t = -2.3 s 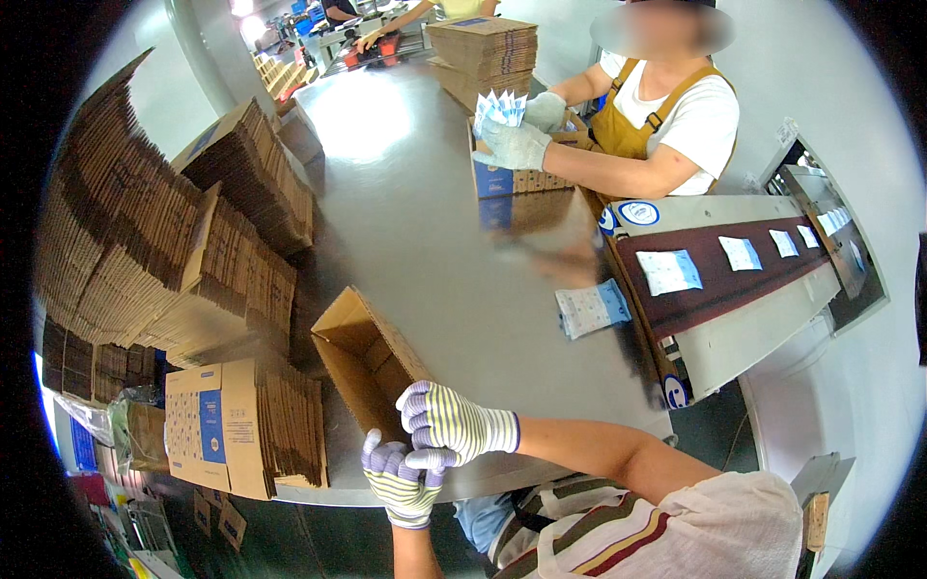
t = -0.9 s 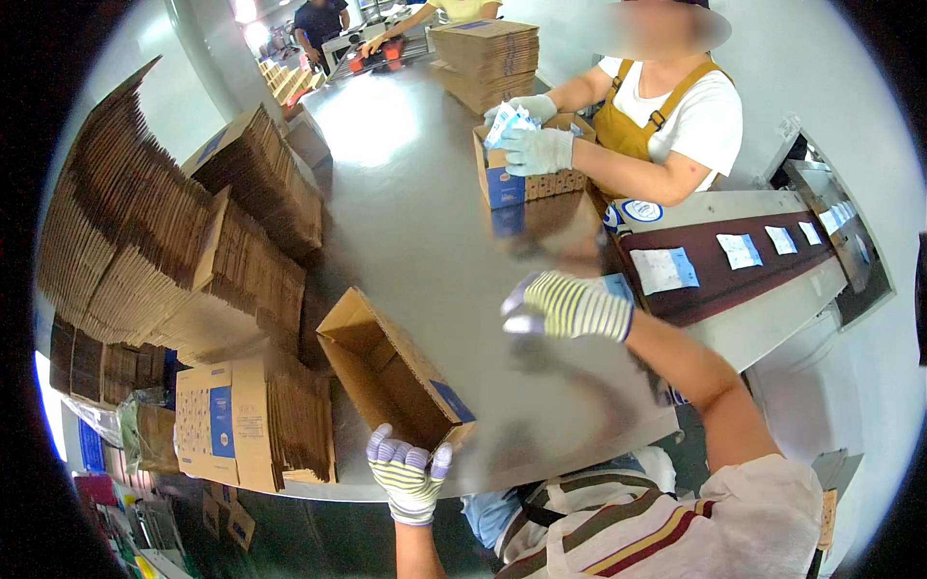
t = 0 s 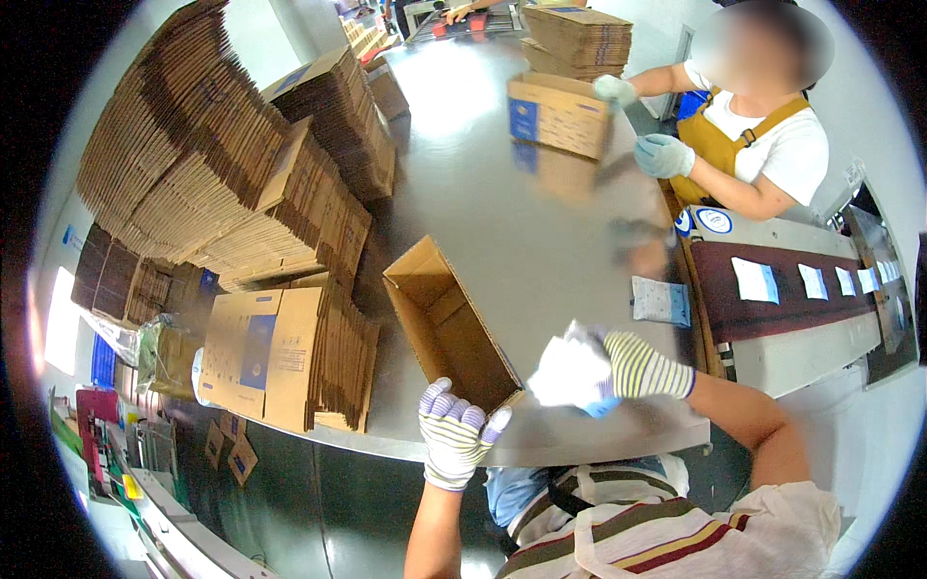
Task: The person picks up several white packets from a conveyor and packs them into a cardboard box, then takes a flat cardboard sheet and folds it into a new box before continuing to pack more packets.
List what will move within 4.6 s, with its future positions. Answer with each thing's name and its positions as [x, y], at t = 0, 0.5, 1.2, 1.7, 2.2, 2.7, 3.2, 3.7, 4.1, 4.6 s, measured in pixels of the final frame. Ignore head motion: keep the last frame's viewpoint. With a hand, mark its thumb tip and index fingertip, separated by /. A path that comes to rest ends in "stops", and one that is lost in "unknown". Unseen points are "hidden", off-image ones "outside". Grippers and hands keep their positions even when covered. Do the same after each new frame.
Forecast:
brown cardboard box with blue label: [452, 330] [426, 293] [458, 319] [477, 325] [494, 322] [473, 328] [483, 363] [472, 326] [471, 343] [491, 315]
bunch of white and blue packets: [574, 369] [424, 344] [494, 383] [501, 400] hidden hidden hidden hidden [499, 396] [499, 396]
bunch of white and blue packets: [659, 301] [659, 301] [659, 301] [659, 301] [659, 301] [628, 336] [468, 278] [443, 317] [479, 340] [483, 377]
left hand: [505, 408]/[482, 424] [514, 411]/[491, 412] [478, 346]/[474, 343] [496, 375]/[484, 372] [492, 382]/[481, 371] [489, 379]/[482, 373] [502, 365]/[493, 364] [521, 362]/[508, 359] [465, 274]/[455, 278] [490, 350]/[476, 329]
right hand: [589, 389]/[584, 338] [477, 372]/[456, 344] [514, 427]/[491, 353] [496, 413]/[465, 363] [661, 281]/[652, 255] [645, 351]/[644, 311] [470, 313]/[451, 282] [473, 327]/[472, 283] [484, 371]/[482, 302] [501, 408]/[485, 392]

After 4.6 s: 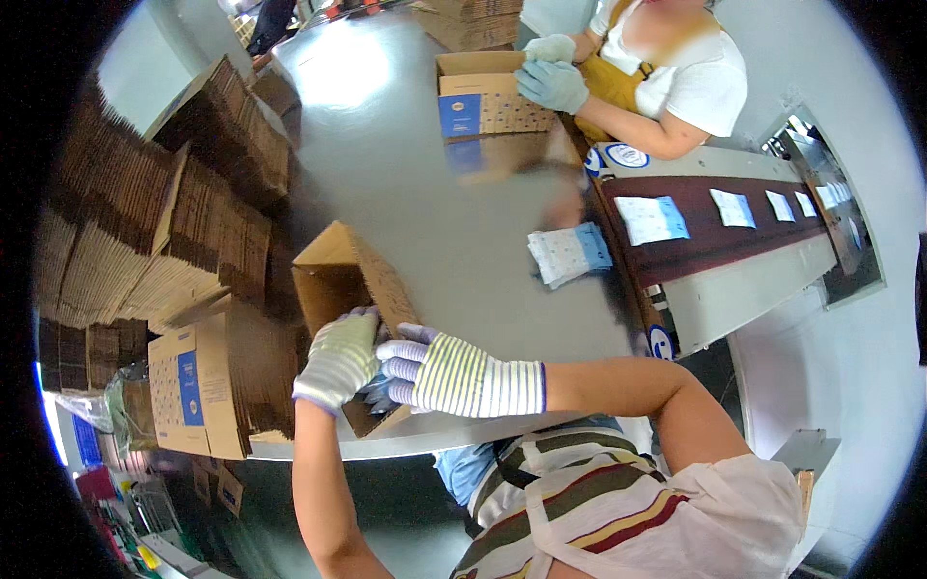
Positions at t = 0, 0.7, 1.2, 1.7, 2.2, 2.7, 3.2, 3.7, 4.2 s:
brown cardboard box with blue label: [355, 318] [364, 325] [358, 331] [357, 323] [377, 331] [356, 315] [341, 134] outside outside
brown cardboard box with blue label: [193, 388] [193, 388] [193, 388] [193, 388] [193, 388] [193, 388] [193, 388] [199, 407] [303, 367]
bunch of white and blue packets: [380, 376] [387, 377] [387, 377] [399, 369] [409, 367] hidden hidden hidden hidden
bunch of white and blue packets: [568, 253] [568, 253] [555, 277] [371, 252] [308, 289] [360, 289] [329, 120] hidden hidden
left hand: [389, 342]/[374, 323] [379, 354]/[366, 326] [381, 351]/[366, 327] [399, 337]/[380, 320] [405, 324]/[389, 320] [407, 336]/[399, 323] [231, 400]/[214, 378] [259, 432]/[230, 415] [296, 522]/[276, 506]
right hand: [408, 402]/[389, 390] [634, 202]/[623, 182] [568, 275]/[573, 255] [382, 303]/[355, 244] [352, 306]/[323, 245] [414, 454]/[385, 441] [339, 187]/[313, 167] [400, 355]/[384, 334] [400, 216]/[395, 188]

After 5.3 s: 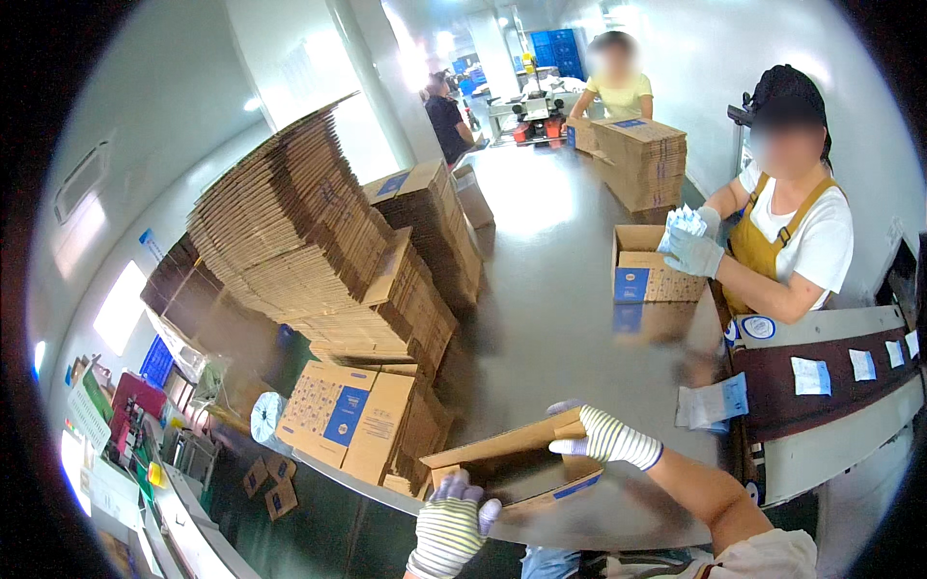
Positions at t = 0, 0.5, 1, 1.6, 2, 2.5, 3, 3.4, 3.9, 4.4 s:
brown cardboard box with blue label: [514, 466] [518, 464] [501, 446] [525, 465] [530, 474] [528, 430] stops
left hand: [496, 503]/[478, 490] [506, 466]/[493, 465] [522, 485]/[489, 465] [535, 519]/[534, 494] [452, 528]/[422, 486] [526, 518]/[501, 510] [534, 511]/[512, 508] stops
right hand: [553, 452]/[550, 420] [567, 433]/[557, 426] [592, 420]/[593, 390] [501, 488]/[502, 467] [514, 525]/[513, 506] [528, 460]/[538, 455] [531, 453]/[536, 452] stops

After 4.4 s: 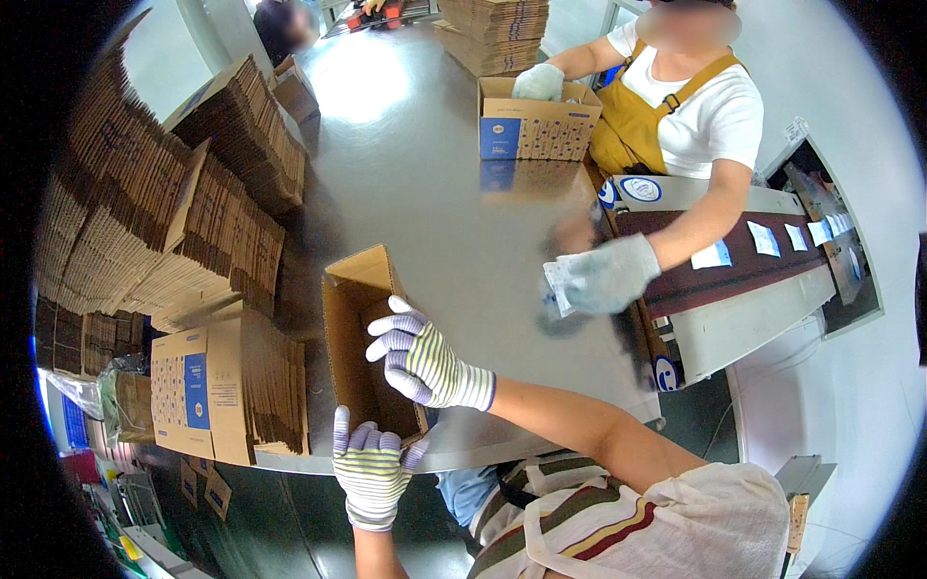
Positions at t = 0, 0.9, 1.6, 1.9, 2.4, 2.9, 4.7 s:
brown cardboard box with blue label: [372, 345] [372, 344] [374, 344] [377, 345] [373, 346] [364, 352] [353, 356]
bunch of white and blue packets: hidden hidden [578, 275] [578, 275] [578, 275] [578, 275] [506, 345]
left hand: [421, 440]/[393, 446] [421, 439]/[394, 445] [423, 439]/[395, 446] [424, 439]/[397, 449] [427, 437]/[396, 445] [419, 433]/[403, 394] [423, 428]/[408, 396]
right hand: [387, 375]/[392, 369] [387, 376]/[391, 368] [390, 375]/[392, 368] [392, 377]/[394, 369] [393, 377]/[394, 365] [507, 348]/[510, 335] [502, 370]/[481, 327]

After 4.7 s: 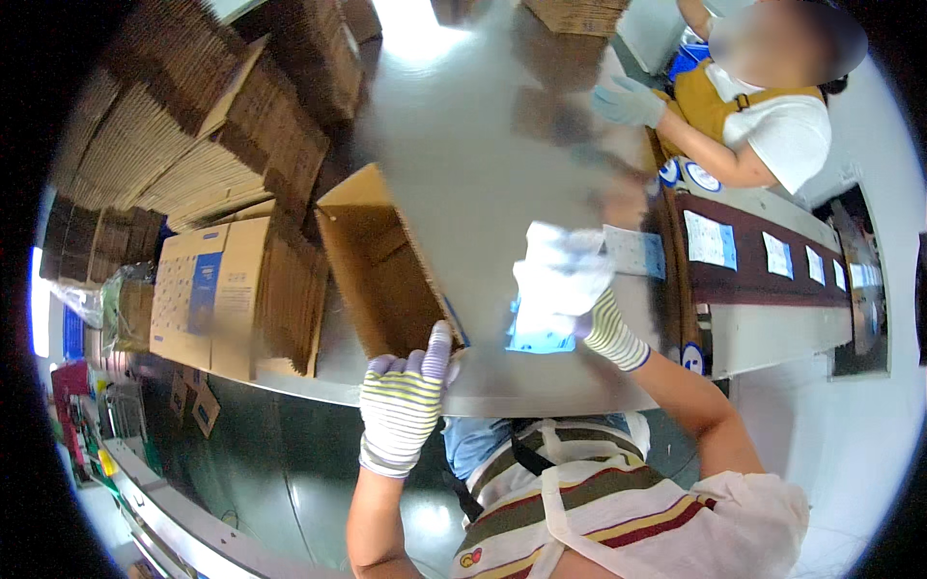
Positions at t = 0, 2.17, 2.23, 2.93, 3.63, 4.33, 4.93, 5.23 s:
brown cardboard box with blue label: [388, 271] [432, 262] [435, 261] [397, 291] [408, 289] [415, 274] [425, 284] [417, 283]
bunch of white and blue packets: [558, 287] hidden hidden [463, 339] [442, 355] stops
bunch of white and blue packets: [634, 252] [633, 244] [636, 246] [448, 213] [405, 289] [437, 326] stops
left hand: [448, 362]/[442, 323] [462, 327]/[439, 323] [464, 325]/[442, 321] [465, 331]/[444, 320] [408, 204]/[400, 208] [429, 297]/[415, 280] stops
right hand: [547, 313]/[531, 265] [649, 220]/[630, 198] [651, 236]/[638, 214] [448, 260]/[420, 225] [429, 314]/[416, 230] [474, 370]/[461, 324] [690, 220]/[686, 203] [662, 224]/[643, 202]

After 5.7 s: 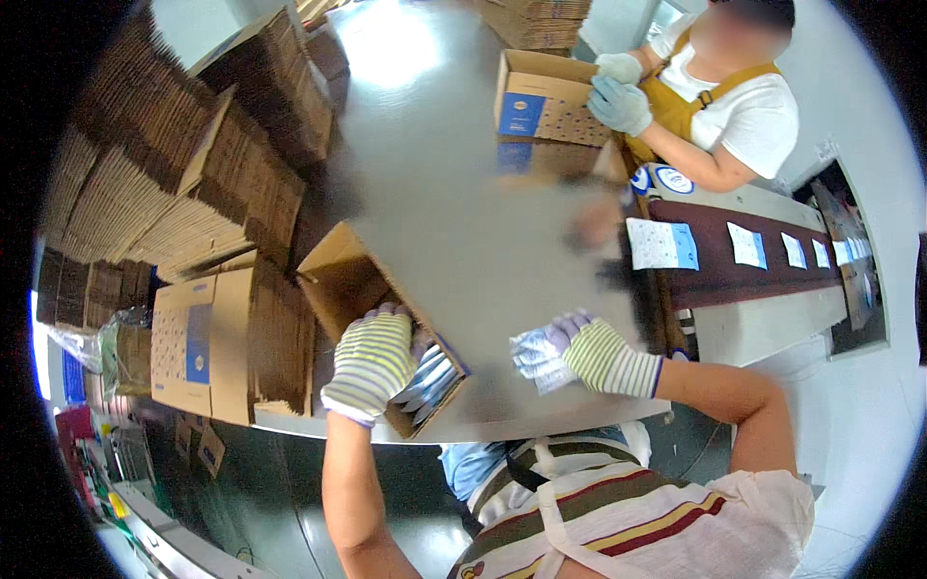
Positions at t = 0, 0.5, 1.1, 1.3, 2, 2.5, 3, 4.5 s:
brown cardboard box with blue label: [380, 326] [392, 361] [373, 330] [354, 319] outside stops
brown cardboard box with blue label: [201, 343] [201, 343] [201, 343] [201, 343] [197, 351] [194, 379] [399, 333] [420, 380]
bunch of white and blue packets: [546, 356] [305, 267] [333, 292] [333, 292] [333, 292] hidden hidden hidden
left hand: [419, 340]/[398, 318] [425, 337]/[404, 324] [434, 339]/[414, 326] [437, 342]/[417, 324] [274, 374]/[231, 350] [247, 462]/[226, 448] [317, 463]/[313, 449] [402, 379]/[387, 390]
right hand: [562, 362]/[551, 321] [335, 297]/[321, 234] [377, 318]/[353, 255] [435, 447]/[407, 432] [372, 235]/[346, 196] [404, 361]/[391, 329] [507, 233]/[507, 221] [463, 320]/[442, 312]

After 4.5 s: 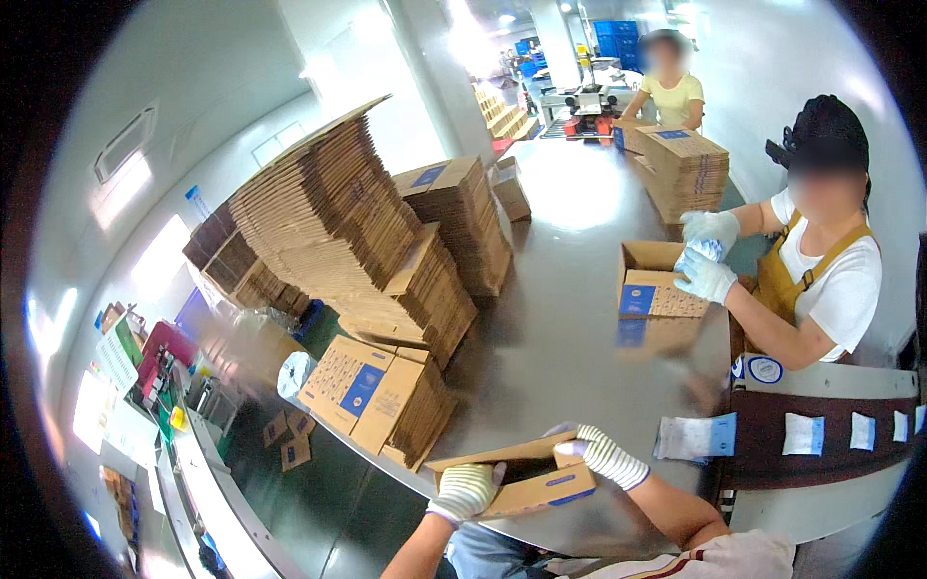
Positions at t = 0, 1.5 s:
left hand: [502, 470]/[488, 473] [552, 507]/[556, 488]
right hand: [560, 448]/[549, 438] [513, 498]/[527, 465]

